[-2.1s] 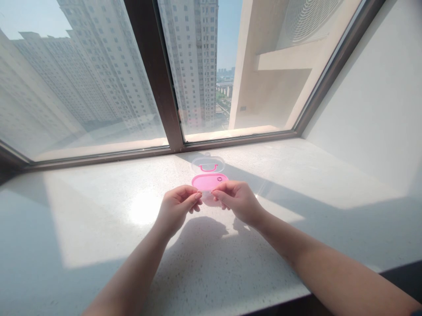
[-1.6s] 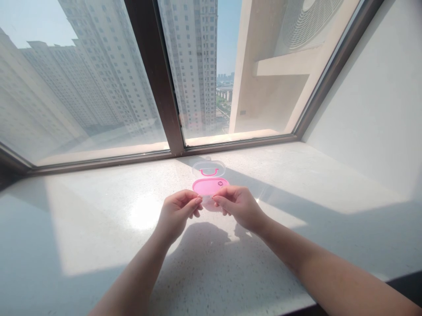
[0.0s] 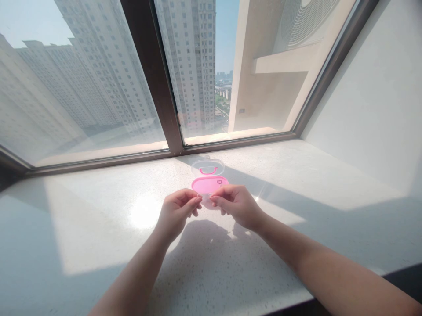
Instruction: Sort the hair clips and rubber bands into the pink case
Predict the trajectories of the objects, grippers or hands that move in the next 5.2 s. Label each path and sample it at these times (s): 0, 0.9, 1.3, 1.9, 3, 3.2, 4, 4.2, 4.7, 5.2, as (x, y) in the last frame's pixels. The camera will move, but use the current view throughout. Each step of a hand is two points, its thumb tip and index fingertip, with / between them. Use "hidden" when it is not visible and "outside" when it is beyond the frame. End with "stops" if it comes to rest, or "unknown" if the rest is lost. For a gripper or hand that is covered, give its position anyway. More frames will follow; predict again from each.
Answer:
small translucent rubber band: (206, 197) (206, 198) (206, 203) (208, 206) (198, 179) (198, 179) (200, 181) (199, 180) (199, 183) (201, 185)
left hand: (202, 198)/(200, 202) (201, 198)/(200, 202) (207, 205)/(206, 207) (210, 209)/(207, 212) (197, 178)/(196, 180) (199, 179)/(196, 180) (199, 180)/(198, 184) (197, 179)/(196, 183) (196, 183)/(196, 187) (170, 208)/(173, 210)
right hand: (211, 199)/(212, 205) (212, 200)/(211, 204) (210, 205)/(209, 212) (211, 207)/(208, 217) (210, 225)/(208, 227) (211, 225)/(207, 227) (207, 232)/(206, 229) stops

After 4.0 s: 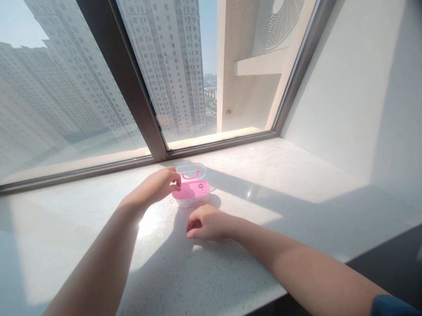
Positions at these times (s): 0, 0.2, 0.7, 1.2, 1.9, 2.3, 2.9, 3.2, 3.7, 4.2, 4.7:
small pale rubber band: (130, 252) (130, 252) (130, 252) (130, 252) (168, 237) (184, 222) (188, 205) stops
small clear rubber band: (171, 202) (171, 202) (171, 202) (171, 202) (171, 202) (171, 202) (171, 202) (172, 202) (172, 198) (186, 207) (187, 206)
left hand: (179, 187)/(179, 191) (178, 186)/(178, 190) (177, 190)/(178, 194) (150, 219)/(154, 220) (165, 235)/(164, 241) (182, 223)/(185, 224) (168, 199)/(168, 198) (170, 202)/(171, 204) (174, 200)/(171, 195) (191, 208)/(190, 209) (193, 210)/(195, 212)
right hand: (188, 240)/(188, 236) (188, 240)/(189, 236) (188, 240)/(189, 237) (189, 239)/(190, 238) (186, 244)/(186, 239) (183, 232)/(181, 233) (190, 206)/(191, 212) (190, 207)/(191, 213) (192, 207)/(193, 212) stops

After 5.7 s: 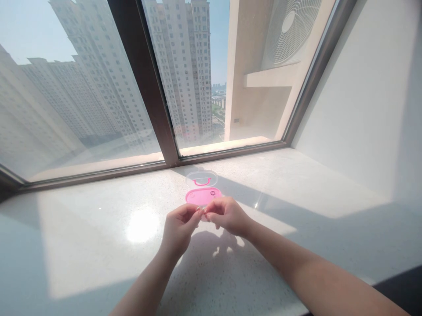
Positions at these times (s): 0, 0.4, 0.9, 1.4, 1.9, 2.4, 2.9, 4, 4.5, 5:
right hand: (207, 217)/(206, 218) (205, 213)/(204, 219) (206, 213)/(204, 218) (210, 204)/(210, 207) (210, 207)/(208, 210) (208, 209)/(207, 213) (209, 208)/(208, 212) (208, 211)/(207, 215) stops

